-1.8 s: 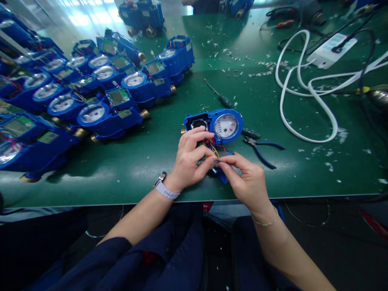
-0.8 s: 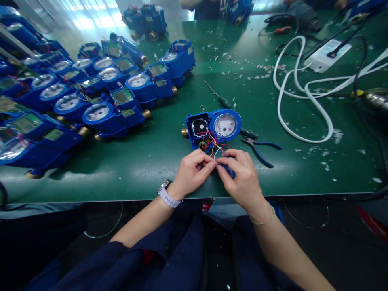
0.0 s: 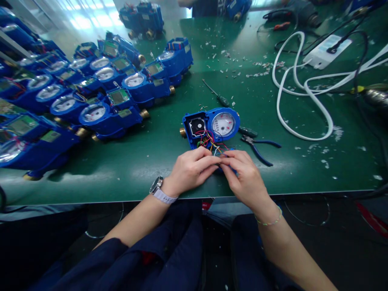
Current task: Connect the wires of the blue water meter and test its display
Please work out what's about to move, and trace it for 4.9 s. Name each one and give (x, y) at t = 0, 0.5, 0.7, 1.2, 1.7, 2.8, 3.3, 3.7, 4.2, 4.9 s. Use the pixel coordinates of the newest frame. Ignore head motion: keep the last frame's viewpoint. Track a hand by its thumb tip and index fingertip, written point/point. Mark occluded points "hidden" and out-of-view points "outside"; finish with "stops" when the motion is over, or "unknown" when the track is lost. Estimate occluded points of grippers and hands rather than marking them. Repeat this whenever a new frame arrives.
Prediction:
left hand: (216, 165)/(218, 162) (212, 161)/(212, 163) (212, 160)/(213, 163) (213, 162)/(213, 165) (208, 159)/(209, 161) (213, 162)/(210, 165) (207, 159)/(206, 163) (210, 157)/(204, 162) (214, 162)/(206, 163) (215, 165)/(210, 164)
right hand: (223, 163)/(217, 165) (219, 161)/(218, 164) (221, 160)/(218, 165) (223, 163)/(217, 165) (237, 161)/(232, 163) (219, 165)/(219, 159) (216, 164)/(216, 160) (211, 171)/(212, 169) (212, 163)/(210, 164) (215, 165)/(214, 168)

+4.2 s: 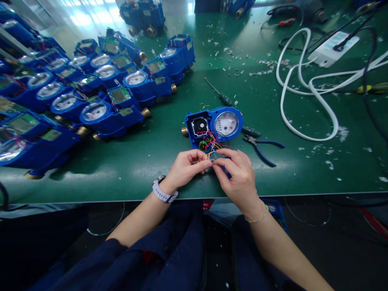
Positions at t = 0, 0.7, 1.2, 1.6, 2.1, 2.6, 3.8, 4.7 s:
small blue display module: (225, 170) (225, 170) (225, 170) (225, 170) (218, 178) (216, 166) stops
left hand: (216, 162)/(208, 163) (217, 165)/(213, 164) (208, 161)/(206, 157) (213, 165)/(212, 165) (210, 157)/(208, 158) (208, 156)/(205, 158) (216, 153)/(215, 153) (208, 142)/(210, 144)
right hand: (215, 164)/(212, 165) (217, 165)/(217, 168) (220, 163)/(217, 168) (222, 162)/(218, 166) (224, 161)/(217, 163) (223, 166)/(222, 158) (221, 156)/(216, 159) (227, 158)/(226, 158)

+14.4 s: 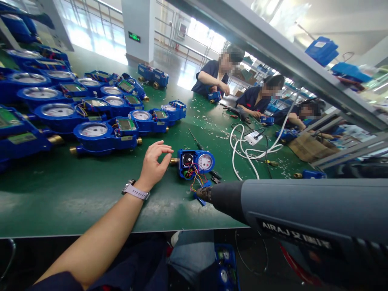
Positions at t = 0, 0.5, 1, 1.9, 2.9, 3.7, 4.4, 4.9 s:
dark gray heat gun: hidden hidden (336, 210) (268, 179) stops
left hand: (170, 154)/(172, 153) (174, 160)/(175, 159) (178, 170)/(180, 169) (199, 194)/(198, 191) (199, 191)/(197, 192) stops

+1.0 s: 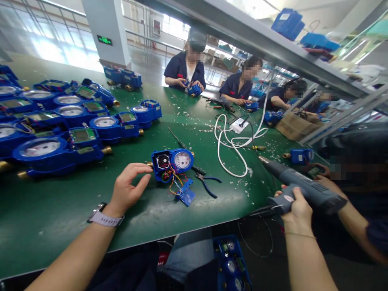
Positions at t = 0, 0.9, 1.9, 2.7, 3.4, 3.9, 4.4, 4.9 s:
dark gray heat gun: (305, 190) (242, 168) stops
left hand: (148, 175)/(152, 173) (177, 196)/(176, 193) (176, 192)/(175, 195) (173, 191)/(171, 194) (173, 192)/(172, 196) (174, 191)/(172, 194) (174, 190)/(173, 194) (164, 182)/(163, 186)

